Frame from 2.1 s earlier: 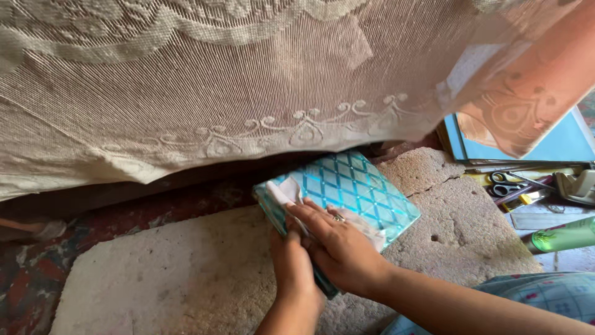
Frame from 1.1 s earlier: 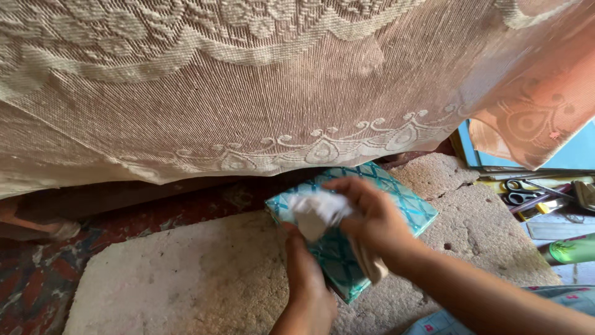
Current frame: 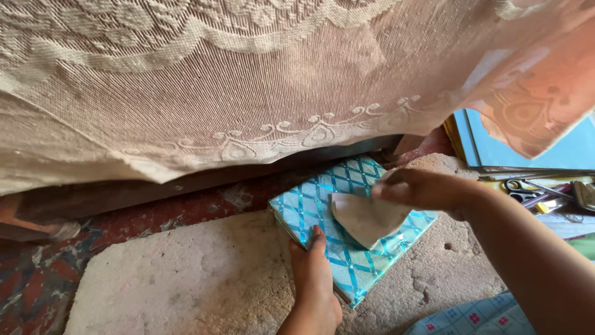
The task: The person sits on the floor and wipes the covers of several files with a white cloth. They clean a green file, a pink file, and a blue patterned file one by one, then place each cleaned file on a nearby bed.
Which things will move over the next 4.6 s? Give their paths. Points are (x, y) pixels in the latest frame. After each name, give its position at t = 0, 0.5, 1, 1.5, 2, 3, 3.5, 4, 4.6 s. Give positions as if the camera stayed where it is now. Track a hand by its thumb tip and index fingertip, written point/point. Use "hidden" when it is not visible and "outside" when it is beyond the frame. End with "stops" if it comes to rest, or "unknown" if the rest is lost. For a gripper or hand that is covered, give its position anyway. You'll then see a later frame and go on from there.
blue diamond-patterned file: (353, 226) (354, 226) (356, 225) (355, 231) (361, 228) (366, 231) (361, 228) (359, 231) (371, 230)
white cloth: (370, 216) (379, 219) (390, 200) (378, 219) (406, 193) (342, 208) (398, 185) (381, 167) (338, 208)
left hand: (315, 225)/(312, 226) (317, 228)/(314, 230) (318, 226)/(316, 229) (324, 231)/(318, 221) (317, 219)/(325, 221) (333, 238)/(340, 239) (328, 233)/(331, 231) (333, 244)/(338, 236) (341, 251)/(343, 241)
right hand: (379, 189)/(383, 186) (391, 218)/(402, 174) (404, 178)/(403, 166) (398, 242)/(368, 211) (410, 212)/(411, 206) (348, 244)/(337, 208) (381, 192)/(376, 174) (367, 199)/(364, 169) (337, 221)/(329, 199)

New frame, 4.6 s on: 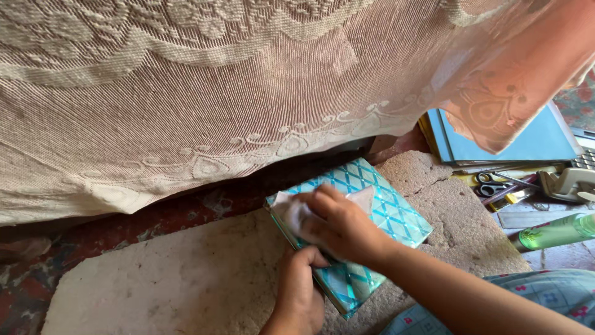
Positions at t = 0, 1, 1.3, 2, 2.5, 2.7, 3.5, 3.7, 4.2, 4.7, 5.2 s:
white cloth: (314, 212) (379, 179) (308, 192) (345, 239) (336, 239) (362, 218) (385, 196) (337, 224) (356, 217) (379, 204) (382, 195)
left hand: (320, 255)/(322, 244) (323, 255)/(317, 242) (326, 258)/(322, 238) (319, 256)/(314, 241) (317, 251)/(319, 246) (318, 249)/(319, 242) (318, 241)/(315, 233) (318, 241)/(318, 237) stops
right hand: (314, 225)/(305, 203) (376, 186)/(378, 169) (327, 214)/(308, 187) (380, 270)/(355, 233) (373, 285)/(360, 260) (388, 256)/(371, 222) (392, 226)/(382, 192) (375, 249)/(347, 213) (379, 243)/(375, 213) (397, 242)/(389, 206) (397, 225)/(386, 186)

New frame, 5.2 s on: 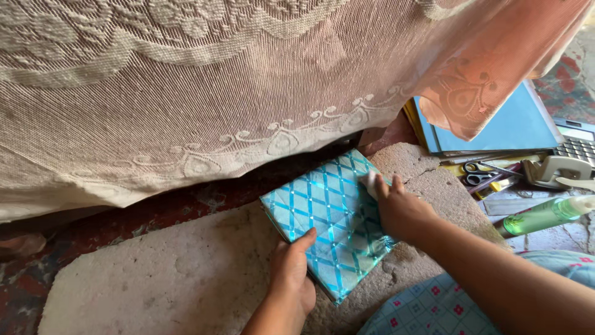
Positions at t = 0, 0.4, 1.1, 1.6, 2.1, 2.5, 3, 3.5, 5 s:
blue diamond-patterned file: (339, 219) (344, 218) (342, 223) (342, 219) (338, 221) (334, 207) (371, 221) (345, 232) (344, 233)
white cloth: (374, 184) (338, 205) (363, 195) (301, 217) (374, 208) (363, 176) (370, 155) (290, 234) (371, 221)
left hand: (313, 230)/(315, 224) (316, 230)/(318, 222) (284, 217)/(311, 217) (306, 240)/(314, 232) (294, 219)/(302, 217) (280, 212)/(282, 216) (352, 241)/(343, 237) (264, 226)/(281, 234) (285, 221)/(287, 222)
right hand: (388, 212)/(378, 176) (364, 248)/(345, 220) (379, 242)/(360, 206) (339, 246)/(305, 211) (397, 263)/(364, 211) (371, 207)/(337, 189) (387, 202)/(359, 178) (318, 272)/(293, 242) (382, 257)/(372, 224)

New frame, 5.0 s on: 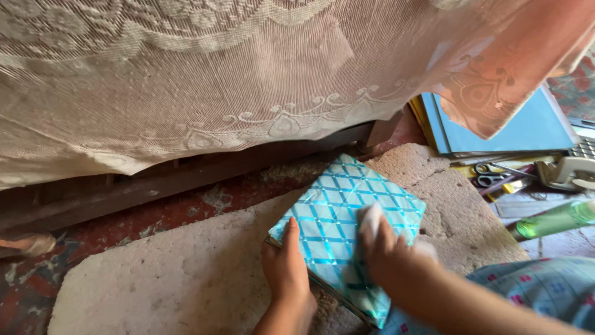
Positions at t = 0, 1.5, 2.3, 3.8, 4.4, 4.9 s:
blue diamond-patterned file: (348, 234) (345, 231) (342, 235) hidden outside outside
white cloth: (376, 223) (330, 180) (424, 204) hidden hidden hidden
left hand: (289, 222)/(291, 224) (280, 215)/(287, 218) (290, 220)/(288, 215) outside outside outside
right hand: (387, 260)/(376, 227) (358, 211)/(325, 186) (404, 228)/(406, 217) outside outside outside

